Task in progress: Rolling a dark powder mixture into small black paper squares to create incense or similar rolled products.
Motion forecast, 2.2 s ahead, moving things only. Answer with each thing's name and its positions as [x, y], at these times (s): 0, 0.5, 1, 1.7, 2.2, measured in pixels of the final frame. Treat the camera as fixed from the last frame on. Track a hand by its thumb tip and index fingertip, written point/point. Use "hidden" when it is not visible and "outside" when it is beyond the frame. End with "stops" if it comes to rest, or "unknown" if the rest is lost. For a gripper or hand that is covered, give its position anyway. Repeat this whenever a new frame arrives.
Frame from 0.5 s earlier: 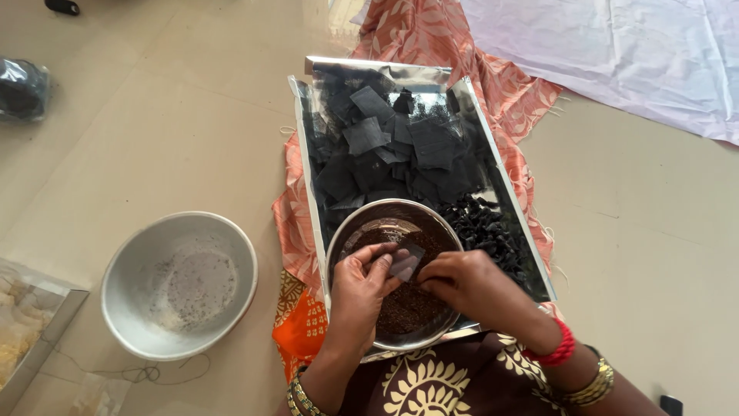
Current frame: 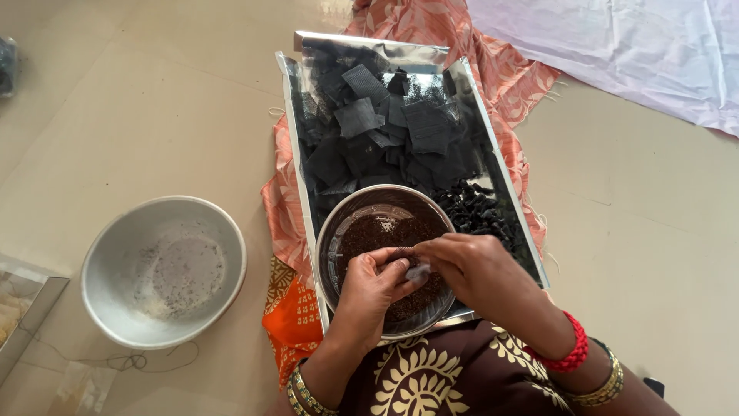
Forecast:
right hand: [426, 264]/[415, 250] [432, 265]/[432, 253] [440, 252]/[438, 241] [433, 269]/[425, 258] [435, 271]/[433, 271]

